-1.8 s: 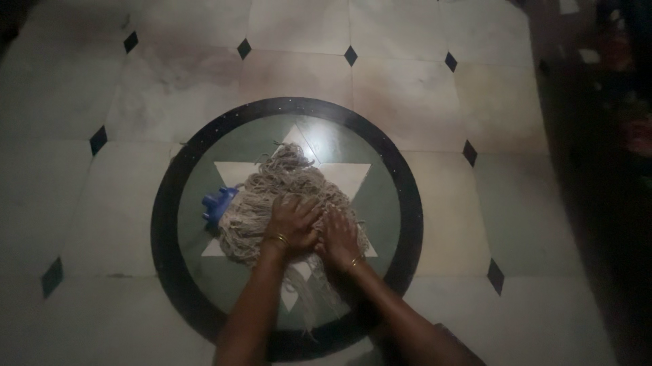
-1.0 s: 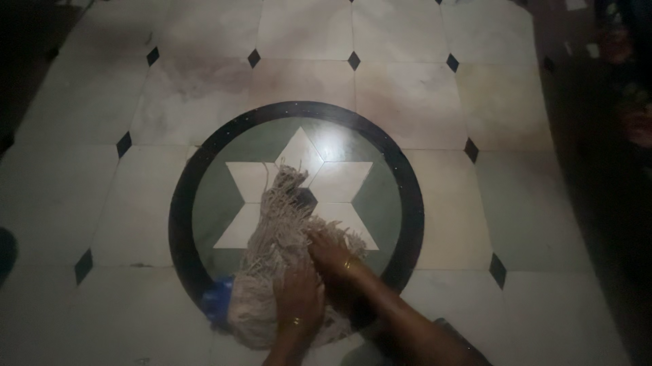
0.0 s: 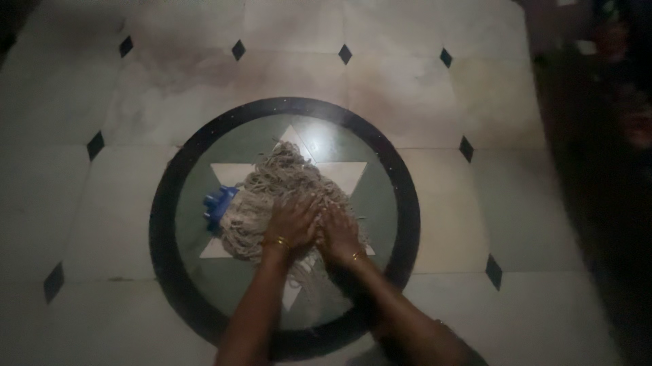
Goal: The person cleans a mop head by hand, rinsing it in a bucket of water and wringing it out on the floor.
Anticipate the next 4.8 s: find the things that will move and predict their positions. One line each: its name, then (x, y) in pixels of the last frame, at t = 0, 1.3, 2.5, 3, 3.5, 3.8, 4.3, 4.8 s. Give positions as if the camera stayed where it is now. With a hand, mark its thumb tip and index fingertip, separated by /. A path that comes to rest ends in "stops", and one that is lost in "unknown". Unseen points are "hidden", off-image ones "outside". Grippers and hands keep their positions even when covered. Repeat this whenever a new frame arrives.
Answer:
string mop head with blue plastic socket: (282, 206) (296, 196) (297, 234) (303, 194) (300, 227) (293, 246) (293, 234) (296, 202)
left hand: (315, 222)/(318, 200) (328, 218)/(334, 198) (334, 233)/(326, 212) (337, 215)/(342, 195) (330, 251)/(322, 227) (329, 270)/(318, 245) (328, 237)/(322, 216) (328, 223)/(334, 199)
right hand: (315, 240)/(323, 207) (328, 237)/(341, 205) (334, 241)/(333, 212) (337, 231)/(347, 203) (332, 245)/(327, 216) (330, 259)/(321, 233) (328, 236)/(324, 210) (331, 232)/(339, 206)

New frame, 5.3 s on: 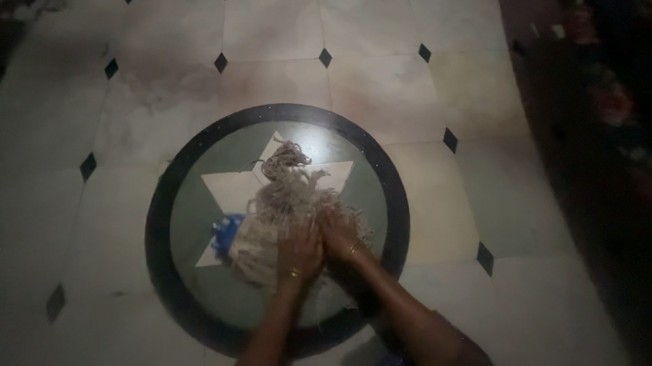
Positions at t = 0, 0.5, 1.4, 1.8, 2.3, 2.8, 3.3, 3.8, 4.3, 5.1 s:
string mop head with blue plastic socket: (288, 224) (285, 265) (277, 214) (280, 236) (277, 235) (279, 202) (283, 226) (287, 250) (287, 219) (296, 230)
left hand: (319, 241)/(314, 221) (322, 279)/(310, 257) (308, 232)/(310, 208) (312, 249)/(304, 227) (313, 278)/(301, 236) (304, 241)/(299, 195) (313, 261)/(304, 228) (322, 282)/(313, 252) (312, 261)/(312, 227) (323, 263)/(312, 229)
right hand: (326, 252)/(320, 217) (310, 244)/(306, 229) (311, 242)/(318, 211) (318, 251)/(309, 222) (316, 242)/(304, 220) (308, 245)/(309, 212) (308, 258)/(310, 218) (318, 260)/(304, 225) (318, 252)/(326, 217) (326, 251)/(322, 221)

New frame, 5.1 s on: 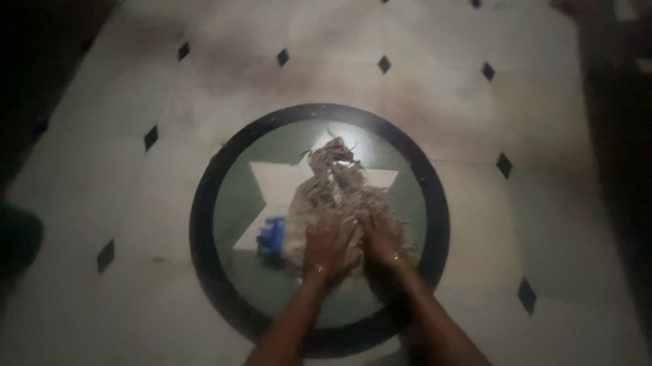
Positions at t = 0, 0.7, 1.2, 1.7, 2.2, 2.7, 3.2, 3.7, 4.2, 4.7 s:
string mop head with blue plastic socket: (336, 219) (332, 232) (337, 200) (339, 213) (340, 227) (343, 199) (344, 214) (346, 246) (355, 199) (354, 218)
left hand: (360, 254)/(354, 219) (359, 264)/(347, 230) (356, 241)/(360, 208) (361, 240)/(353, 213) (366, 264)/(352, 233) (363, 234)/(364, 206) (366, 246)/(355, 224) (378, 278)/(361, 246) (379, 232)/(376, 200) (370, 239)/(361, 213)
right hand: (361, 245)/(361, 216) (359, 249)/(351, 218) (355, 237)/(363, 209) (358, 240)/(357, 212) (362, 255)/(353, 217) (359, 234)/(366, 209) (366, 247)/(359, 213) (362, 225)/(362, 216) (384, 246)/(377, 205) (368, 252)/(363, 214)

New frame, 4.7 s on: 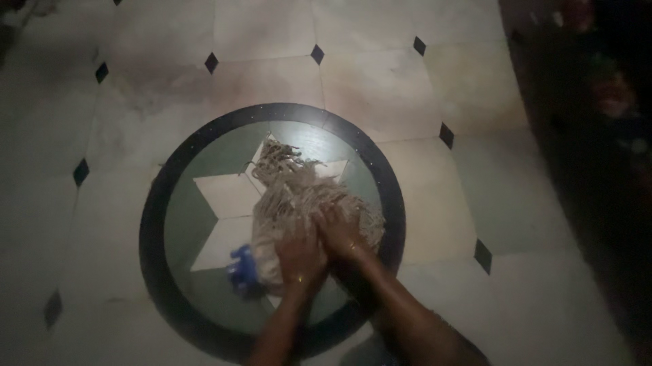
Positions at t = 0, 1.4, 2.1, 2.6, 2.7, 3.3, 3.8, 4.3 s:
string mop head with blue plastic socket: (306, 222) (292, 214) (289, 244) (291, 209) (291, 206) (290, 239) (287, 239) (290, 201)
left hand: (325, 240)/(311, 216) (317, 243)/(306, 215) (321, 277)/(302, 246) (316, 238)/(310, 209) (311, 241)/(306, 211) (309, 268)/(294, 242) (317, 267)/(298, 238) (311, 234)/(309, 204)
right hand: (327, 253)/(316, 216) (318, 240)/(307, 212) (315, 251)/(297, 238) (313, 238)/(314, 212) (312, 239)/(314, 211) (311, 258)/(296, 235) (308, 232)/(300, 228) (314, 235)/(315, 205)

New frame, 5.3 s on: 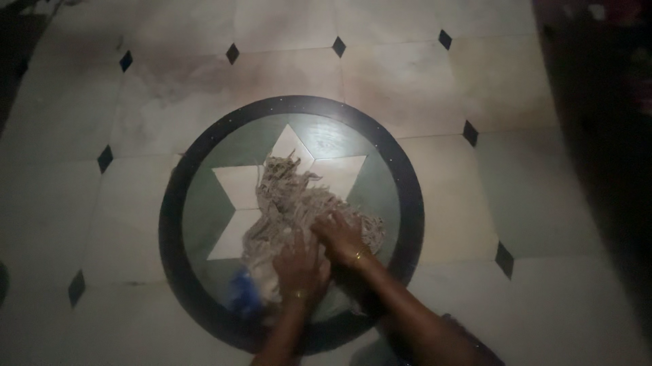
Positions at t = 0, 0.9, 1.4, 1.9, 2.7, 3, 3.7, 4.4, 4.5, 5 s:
string mop head with blue plastic socket: (301, 236) (304, 218) (285, 247) (317, 205) (333, 213) (337, 205) (332, 183) (169, 223) (184, 210) (372, 197)
left hand: (327, 263)/(312, 233) (327, 245)/(313, 217) (309, 274)/(291, 252) (340, 226)/(334, 199) (368, 258)/(353, 220) (350, 225)/(346, 207) (359, 194)/(348, 170) (204, 208)/(170, 206) (222, 190)/(188, 184) (402, 242)/(396, 207)
right hand: (328, 249)/(311, 228) (323, 239)/(315, 213) (300, 251)/(288, 245) (340, 227)/(339, 197) (362, 234)/(358, 219) (358, 216)/(352, 206) (376, 215)/(376, 201) (347, 234)/(347, 222) (349, 225)/(349, 212) (393, 192)/(409, 175)

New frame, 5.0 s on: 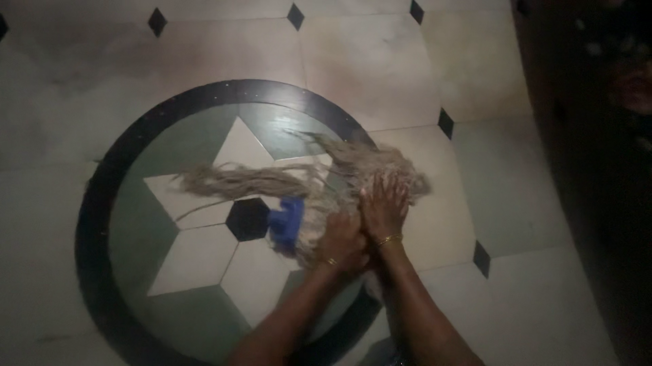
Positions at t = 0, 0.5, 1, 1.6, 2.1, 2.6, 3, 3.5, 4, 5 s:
string mop head with blue plastic socket: (341, 198) (341, 170) (166, 189) (232, 253) (304, 221) (323, 189) (286, 224) (284, 212) (312, 197) (318, 194)
left hand: (373, 246)/(366, 209) (358, 213)/(357, 190) (209, 252)/(173, 218) (288, 306)/(274, 270) (333, 288)/(318, 252) (336, 238)/(336, 206) (310, 287)/(290, 266) (321, 268)/(308, 231) (329, 250)/(323, 216) (333, 249)/(332, 216)
right hand: (363, 192)/(380, 172) (363, 192)/(367, 177) (162, 214)/(157, 175) (258, 248)/(261, 217) (304, 233)/(312, 198) (332, 197)/(349, 174) (276, 250)/(273, 220) (292, 221)/(295, 198) (315, 210)/(312, 184) (327, 194)/(330, 174)

